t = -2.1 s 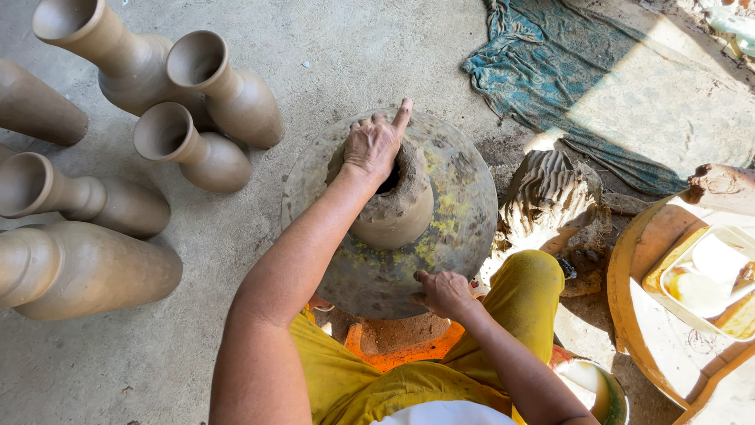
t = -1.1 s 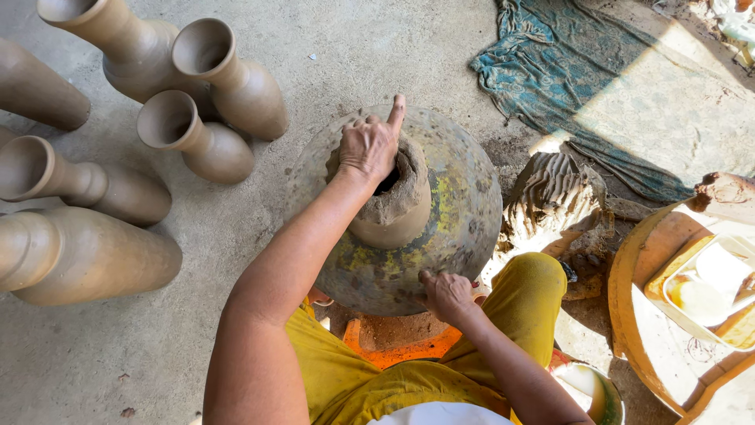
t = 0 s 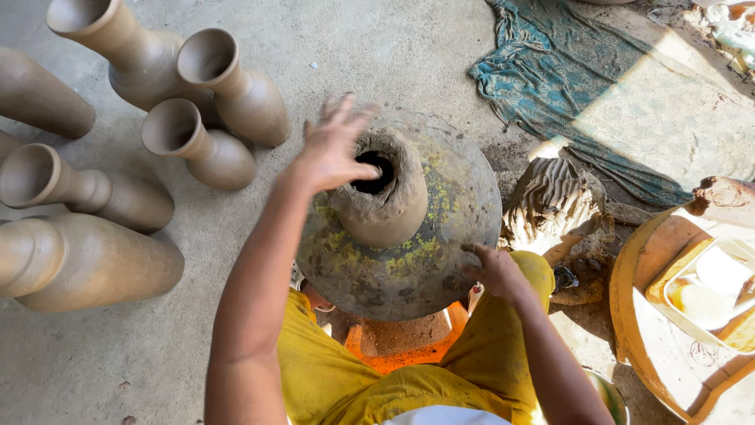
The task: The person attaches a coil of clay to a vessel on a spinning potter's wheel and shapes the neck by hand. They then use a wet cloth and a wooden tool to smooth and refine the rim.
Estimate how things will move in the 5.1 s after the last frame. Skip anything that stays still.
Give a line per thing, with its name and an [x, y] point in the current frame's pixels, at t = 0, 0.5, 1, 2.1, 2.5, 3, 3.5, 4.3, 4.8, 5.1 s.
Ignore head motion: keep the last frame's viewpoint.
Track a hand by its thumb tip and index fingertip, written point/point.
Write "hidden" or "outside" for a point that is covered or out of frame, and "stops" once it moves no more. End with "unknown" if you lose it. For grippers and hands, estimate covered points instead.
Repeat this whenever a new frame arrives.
tall hollow clay vessel: [380, 189] [380, 180] [384, 192] [391, 188] [398, 176] [393, 184] [382, 178] stops
left hand: [372, 178]/[370, 108] [319, 200]/[322, 194] [332, 206]/[335, 203] [336, 204]/[345, 196] [339, 194]/[342, 176] [335, 200]/[340, 189] [297, 180]/[299, 150] [293, 232]/[272, 241] [364, 291]/[380, 295] [421, 324]/[419, 319]
right hand: [462, 266]/[461, 244] [444, 146]/[431, 142] [440, 178]/[443, 174] [439, 172]/[424, 169] [441, 168]/[430, 161] [448, 178]/[432, 176] [462, 140]/[450, 124] [428, 155]/[431, 143] [423, 167]/[428, 155] [425, 168]/[429, 157]

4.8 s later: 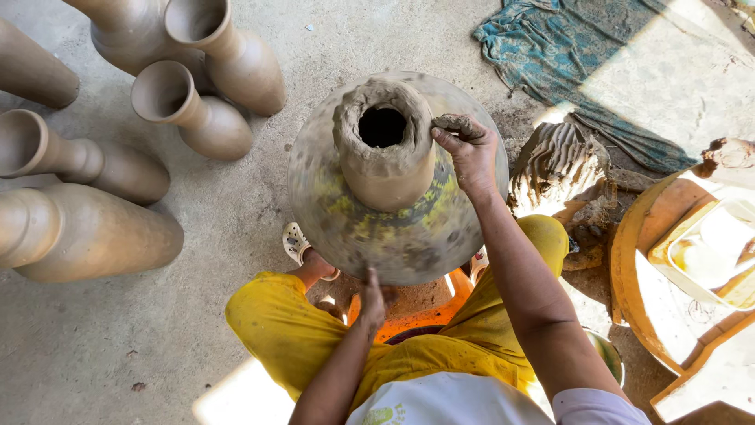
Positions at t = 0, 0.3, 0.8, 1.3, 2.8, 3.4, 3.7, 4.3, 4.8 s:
left hand: [371, 263]/[385, 267] [427, 294]/[425, 290] [431, 298]/[426, 291] [431, 300]/[425, 291] [390, 267]/[387, 265] [341, 235]/[311, 235] [318, 180]/[322, 168] [318, 178]/[329, 169] [336, 177]/[341, 167]
right hand: [434, 132]/[439, 120] [436, 133]/[440, 122] [437, 141]/[442, 128] [439, 144]/[444, 131] [641, 163]/[664, 148] [541, 136]/[525, 126] [453, 147]/[437, 138] [432, 149]/[417, 143] [440, 148]/[429, 145]

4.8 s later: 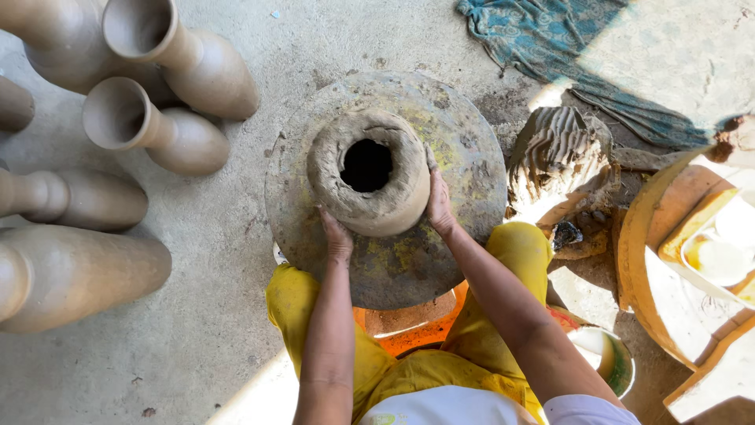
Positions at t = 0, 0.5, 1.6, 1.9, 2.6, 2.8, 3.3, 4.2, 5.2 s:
tall hollow clay vessel: [369, 172] [324, 188] [324, 188] [324, 188] [348, 173] stops
round potter's wheel: [386, 191] [365, 190] [355, 222] [356, 228] [339, 221] [339, 221] [339, 221] [345, 210] [347, 207]
small muddy wet cloth: hidden hidden [597, 345] [602, 245] hidden hidden hidden hidden hidden
left hand: [320, 205]/[324, 189] [375, 323]/[360, 283] [336, 303]/[314, 284] [260, 262]/[230, 264] [414, 341]/[417, 329] [419, 338]/[411, 317] [424, 348]/[415, 327] [299, 279]/[282, 292] [252, 234]/[249, 242]
right hand: [435, 164]/[421, 155] [754, 324]/outside [638, 313]/[639, 299] [595, 266]/[591, 237] [334, 127]/[322, 82] [340, 131]/[330, 80] [340, 134]/[324, 75] [338, 132]/[324, 77] [339, 122]/[319, 72]

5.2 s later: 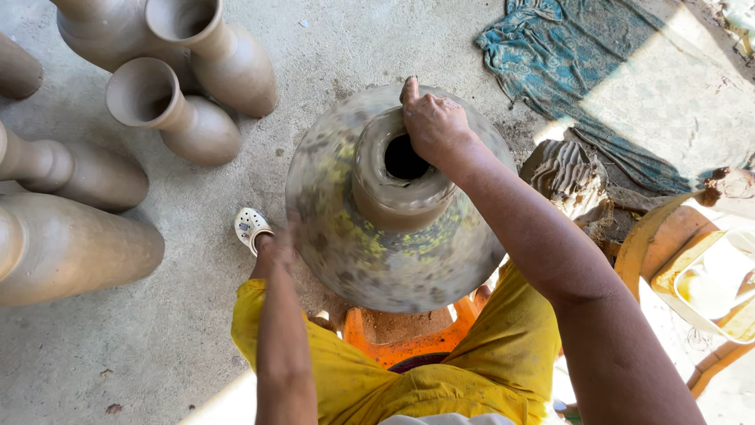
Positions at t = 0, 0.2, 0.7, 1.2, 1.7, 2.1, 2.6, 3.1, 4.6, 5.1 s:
left hand: [297, 214]/[285, 223] [362, 284]/[349, 280] [448, 336]/[447, 329] [295, 228]/[278, 233] [443, 322]/[438, 313] [444, 327]/[438, 318] [444, 328]/[439, 321] [449, 338]/[444, 327] [380, 272]/[383, 260] [422, 299]/[432, 312]

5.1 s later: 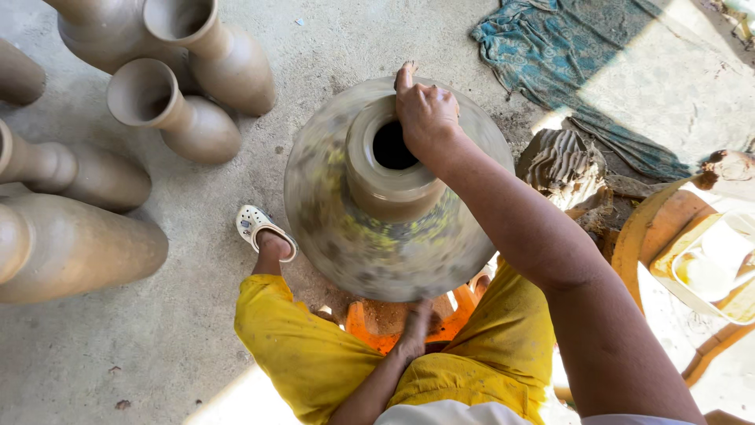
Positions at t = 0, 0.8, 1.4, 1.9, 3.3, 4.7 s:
long red wooden tool: hidden hidden [534, 318] [534, 318] [584, 346] [559, 355]
small muddy wet cloth: hidden hidden [599, 339] [552, 351] [572, 351] hidden
left hand: [426, 288]/[437, 302] [445, 314]/[440, 304] [418, 317]/[413, 302] [422, 311]/[414, 289] [406, 308]/[402, 290] [413, 317]/[406, 294]
right hand: [420, 121]/[414, 59] [420, 130]/[434, 61] [597, 347]/[601, 355] [547, 344]/[550, 341] [582, 346]/[587, 333] [534, 326]/[534, 327]

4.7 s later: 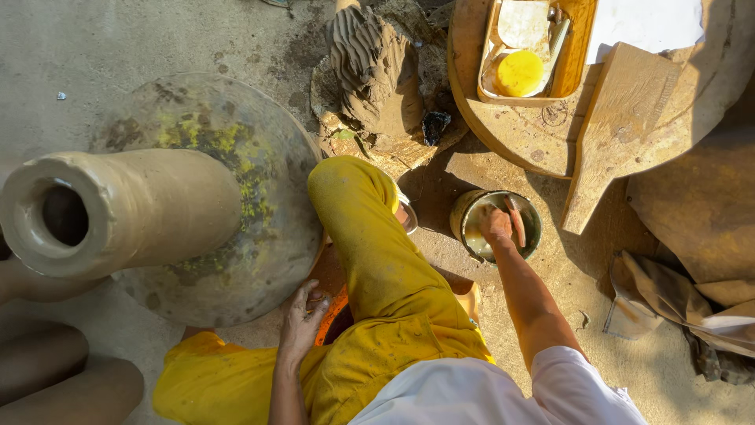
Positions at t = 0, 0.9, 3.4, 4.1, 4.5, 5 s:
tall hollow clay vessel: [118, 211] [118, 211] [118, 211] [118, 211] [139, 209] [150, 201]
round potter's wheel: [206, 201] [206, 201] [255, 188] [258, 181] [280, 180] [256, 182]
long red wooden tool: [516, 222] [521, 225] outside outside [64, 136] [76, 117]
left hand: [326, 301]/[315, 282] [382, 260]/[379, 223] [198, 299]/[190, 302] [241, 294]/[226, 312] [185, 263]/[174, 267] [237, 284]/[229, 305]
right hand: [474, 213]/[477, 213] [503, 230]/[519, 224] [234, 78]/[174, 19] outside [124, 190]/[53, 137] [110, 148]/[98, 130]

